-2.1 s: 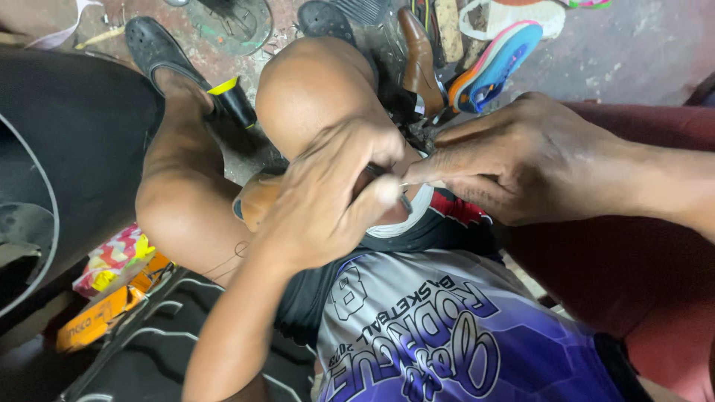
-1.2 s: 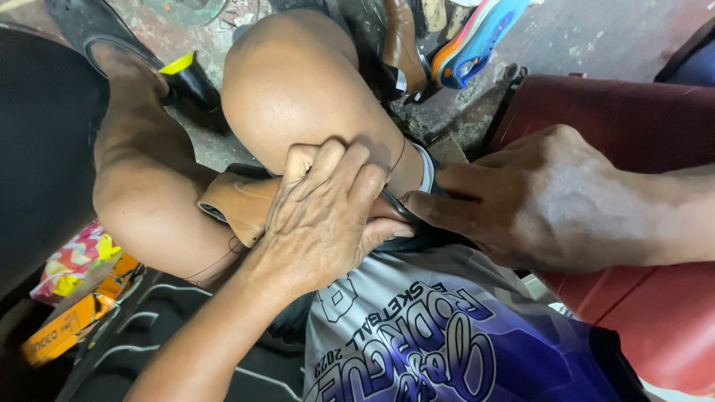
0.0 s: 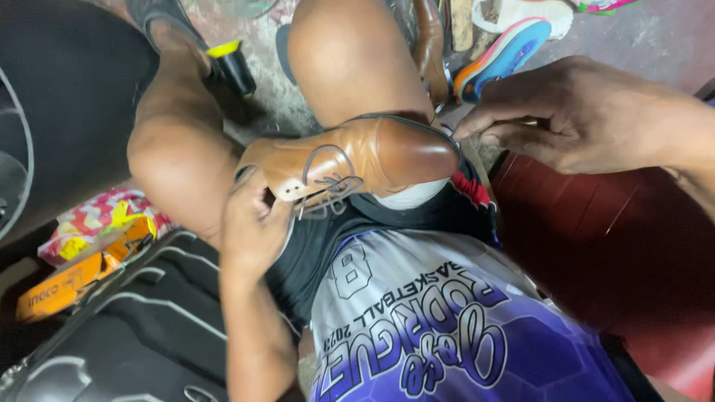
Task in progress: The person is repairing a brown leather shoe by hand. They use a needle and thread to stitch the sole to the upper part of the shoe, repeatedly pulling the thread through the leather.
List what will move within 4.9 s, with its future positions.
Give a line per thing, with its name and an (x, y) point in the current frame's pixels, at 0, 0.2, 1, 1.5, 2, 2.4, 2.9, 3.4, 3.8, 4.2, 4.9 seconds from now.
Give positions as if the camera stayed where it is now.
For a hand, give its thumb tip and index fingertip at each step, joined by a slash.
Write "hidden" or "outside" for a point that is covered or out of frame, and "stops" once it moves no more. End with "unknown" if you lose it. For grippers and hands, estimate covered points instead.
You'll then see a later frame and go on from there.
brown leather shoe: (341, 165) (334, 151) (330, 165) (326, 169) (321, 169) (320, 166) (327, 162) (308, 163) (328, 144) (304, 132) (295, 171)
wooden-handled stitching awl: (451, 134) (448, 120) (450, 144) (442, 156) (436, 151) (435, 149) (494, 152) stops
black thread: (235, 210) (235, 210) (235, 210) (235, 210) (235, 210) (235, 210) (244, 213) (249, 231) (282, 210) (279, 195) (272, 206)
left hand: (292, 186)/(297, 166) (281, 199)/(291, 174) (341, 168)/(344, 149) (353, 160)/(358, 144) (350, 155)/(359, 141) (339, 158)/(348, 144) (208, 208)/(210, 197) (255, 224)/(241, 227) (252, 218)/(239, 225) (258, 209)/(247, 212) (237, 224)/(217, 230)
right hand: (500, 144)/(468, 132) (506, 131)/(462, 119) (515, 143)/(458, 126) (493, 160)/(449, 134) (459, 144)/(457, 128) (466, 144)/(447, 128) (388, 226)/(336, 227) (339, 219)/(303, 202) (345, 173)/(298, 150) (334, 196)/(336, 185) (349, 205)/(327, 207)

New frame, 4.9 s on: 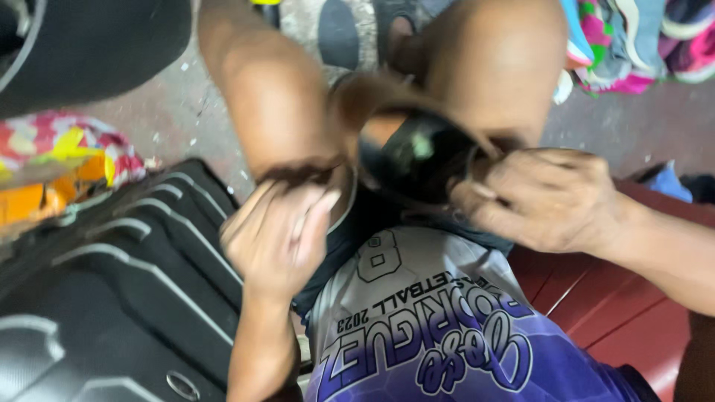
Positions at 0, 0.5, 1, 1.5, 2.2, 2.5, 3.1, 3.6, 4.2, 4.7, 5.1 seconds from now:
brown leather shoe: (419, 145) (415, 174) (439, 168) (450, 177) (439, 176) (420, 186) (440, 188) (403, 192) stops
wooden-handled stitching awl: (551, 178) (551, 178) (551, 178) (551, 178) (551, 178) (551, 178) (551, 178) (551, 178) (517, 190) (514, 203) (510, 199)
black thread: (337, 176) (342, 182) (303, 157) (296, 162) (315, 147) (306, 149) (325, 150) (315, 139) (298, 148) (301, 149) (297, 155)
left hand: (335, 185)/(314, 187) (315, 174)/(296, 194) (413, 205)/(400, 190) (399, 235)/(395, 217) (373, 239)/(369, 247) (397, 227)/(395, 206) (432, 211)/(434, 186) (432, 213)/(436, 193) (427, 213)/(434, 195) stops
right hand: (469, 194)/(453, 190) (455, 226)/(446, 219) (449, 226)/(452, 227) (443, 234)/(446, 193) (449, 254)/(442, 242) (447, 259)/(429, 225) (456, 264)/(445, 244) (515, 206)/(490, 186) (548, 192)/(530, 176) (535, 206)/(519, 186) (531, 208)/(521, 187)

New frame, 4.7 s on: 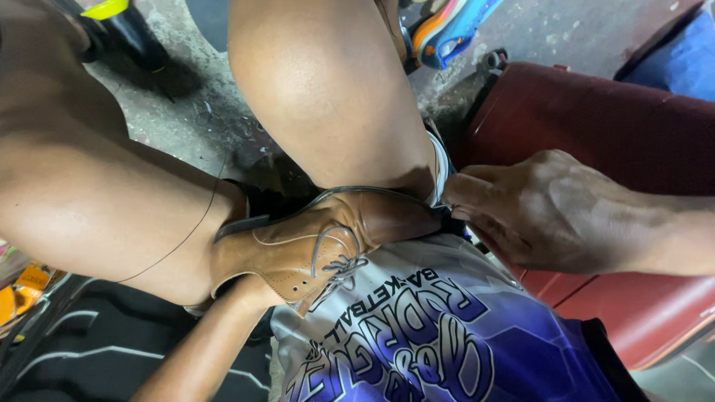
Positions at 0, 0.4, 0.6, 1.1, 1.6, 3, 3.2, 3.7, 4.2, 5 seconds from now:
brown leather shoe: (322, 240) (320, 239) (320, 239) (323, 239) (318, 231) (306, 226) (301, 227) (302, 238) stops
wooden-handled stitching awl: (449, 211) (445, 206) (445, 206) (450, 205) (441, 198) (492, 138) (508, 125) (503, 148) (498, 151) (547, 100)
black thread: (188, 234) (185, 244) (184, 240) (183, 243) (179, 238) (187, 258) (201, 261) (452, 168) (444, 155) (486, 167)
left hand: (351, 248)/(362, 216) (348, 248)/(361, 217) (346, 249)/(357, 218) (344, 245)/(356, 215) (346, 242)/(357, 213) (310, 245)/(320, 223) (236, 279)/(232, 255) (476, 215)/(466, 183) (423, 175)/(431, 160) (462, 236)/(477, 148)
right hand: (464, 223)/(442, 200) (463, 222)/(444, 201) (465, 222)/(441, 197) (468, 224)/(436, 192) (471, 215)/(433, 184) (468, 176)/(513, 127) (485, 166)/(532, 117) (476, 191)/(524, 143) (481, 221)/(447, 170) (515, 135)/(515, 146)

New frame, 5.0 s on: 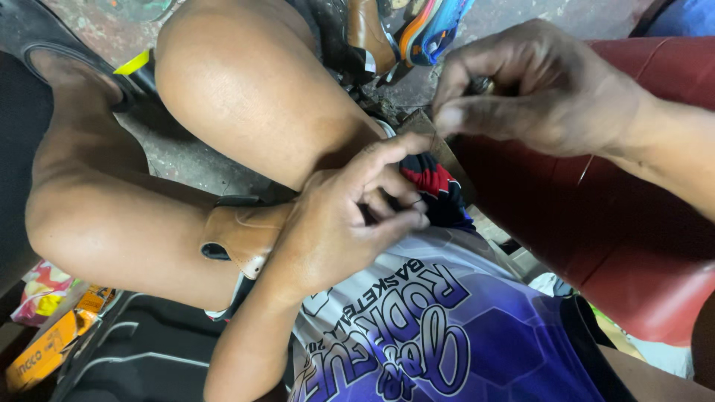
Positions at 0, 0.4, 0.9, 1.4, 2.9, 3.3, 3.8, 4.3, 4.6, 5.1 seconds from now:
brown leather shoe: (255, 234) (270, 232) (262, 238) (253, 241) (300, 234) (310, 231) (299, 227) (305, 214) (308, 209) (297, 215)
wooden-handled stitching awl: (481, 86) (400, 162) (431, 179) (459, 195) (411, 193) (433, 187) (413, 179) (442, 131) (443, 121) (434, 134)
black thread: (430, 156) (428, 220) (426, 218) (421, 213) hidden (408, 167) hidden hidden hidden hidden
left hand: (418, 224)/(420, 139) (430, 222)/(393, 107) (436, 220)/(387, 93) (432, 213)/(373, 83) (225, 266)/(230, 249) (275, 275)/(280, 252) (295, 262)/(285, 234) (218, 308)/(231, 301) (257, 294)/(232, 267) (202, 324)/(233, 316)
right hand: (450, 123)/(456, 133) (403, 178)/(412, 166) (447, 161)/(434, 141) (467, 205)/(447, 171) (411, 252)/(376, 169) (408, 237)/(376, 181) (390, 221)/(357, 172) (425, 183)/(402, 138) (430, 173)/(408, 127) (418, 185)/(397, 137)

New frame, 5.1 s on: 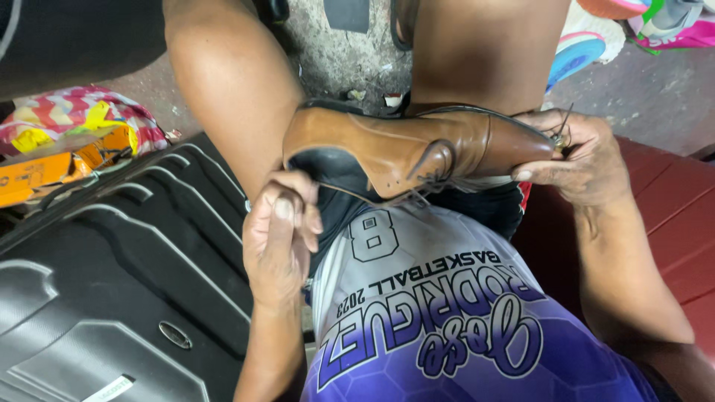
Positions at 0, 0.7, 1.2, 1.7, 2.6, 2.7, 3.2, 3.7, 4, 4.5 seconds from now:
brown leather shoe: (411, 151) (402, 151) (404, 151) (407, 147) (371, 163) (365, 164) (356, 163) (348, 168) (352, 161) (365, 156)
wooden-handled stitching awl: (560, 136) (558, 144) (557, 144) (556, 139) (544, 170) (561, 172) (555, 170) (541, 166) (602, 135) (620, 139)
black thread: hidden (258, 206) (243, 185) (255, 177) (475, 160) (485, 161) (465, 170) (464, 167) (463, 166) (485, 168)
left hand: (277, 209)/(300, 220) (347, 171)/(325, 183) (158, 184)/(158, 225) (320, 194)/(328, 172) (348, 169)/(342, 149) (339, 170)/(332, 147) (331, 175)/(320, 151) (325, 174)/(316, 152) (330, 174)/(321, 151) (344, 178)/(339, 152)
right hand: (519, 177)/(517, 129) (509, 184)/(508, 131) (510, 178)/(518, 135) (503, 175)/(509, 128) (514, 208)/(520, 114) (535, 216)/(547, 121) (539, 197)/(525, 130) (537, 178)/(515, 126) (549, 189)/(547, 119) (642, 142)/(616, 161)

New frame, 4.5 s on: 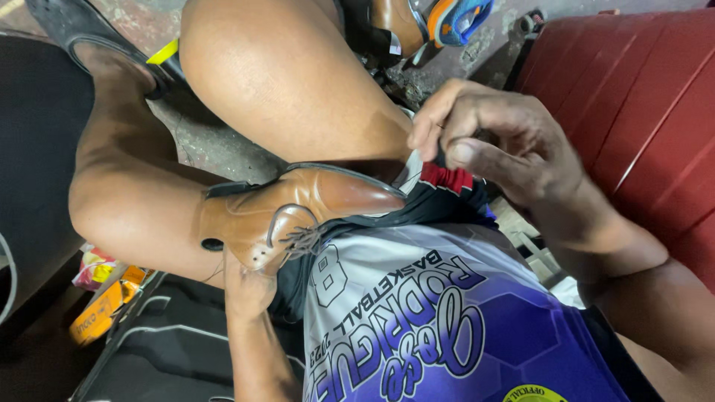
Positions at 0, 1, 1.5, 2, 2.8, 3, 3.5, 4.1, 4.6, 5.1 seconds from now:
brown leather shoe: (296, 209) (299, 212) (299, 199) (281, 198) (327, 241) (327, 249) (321, 274) (311, 270) (312, 248) (288, 222)
wooden-handled stitching awl: (445, 151) (431, 129) (407, 99) (378, 88) (398, 199) (394, 218) (384, 265) (372, 320) (380, 277) (393, 218)
black thread: (409, 168) (403, 150) (362, 177) (362, 161) (199, 283) stops
left hand: (284, 240)/(272, 218) (256, 270)/(251, 256) (400, 208)/(357, 156) (393, 204)/(354, 159) (381, 274)/(330, 209) (397, 274)/(352, 225) (369, 321)/(315, 289) (368, 319)/(317, 290) (374, 289)/(333, 248) (391, 246)/(349, 188)
right hand: (457, 153)/(459, 167) (397, 157)/(416, 169) (396, 128)/(408, 151) (367, 139)/(384, 159) (373, 217)/(387, 231) (389, 206)/(399, 227) (457, 258)/(426, 237) (440, 308)/(374, 311) (449, 280)/(387, 267) (438, 219)/(395, 211)

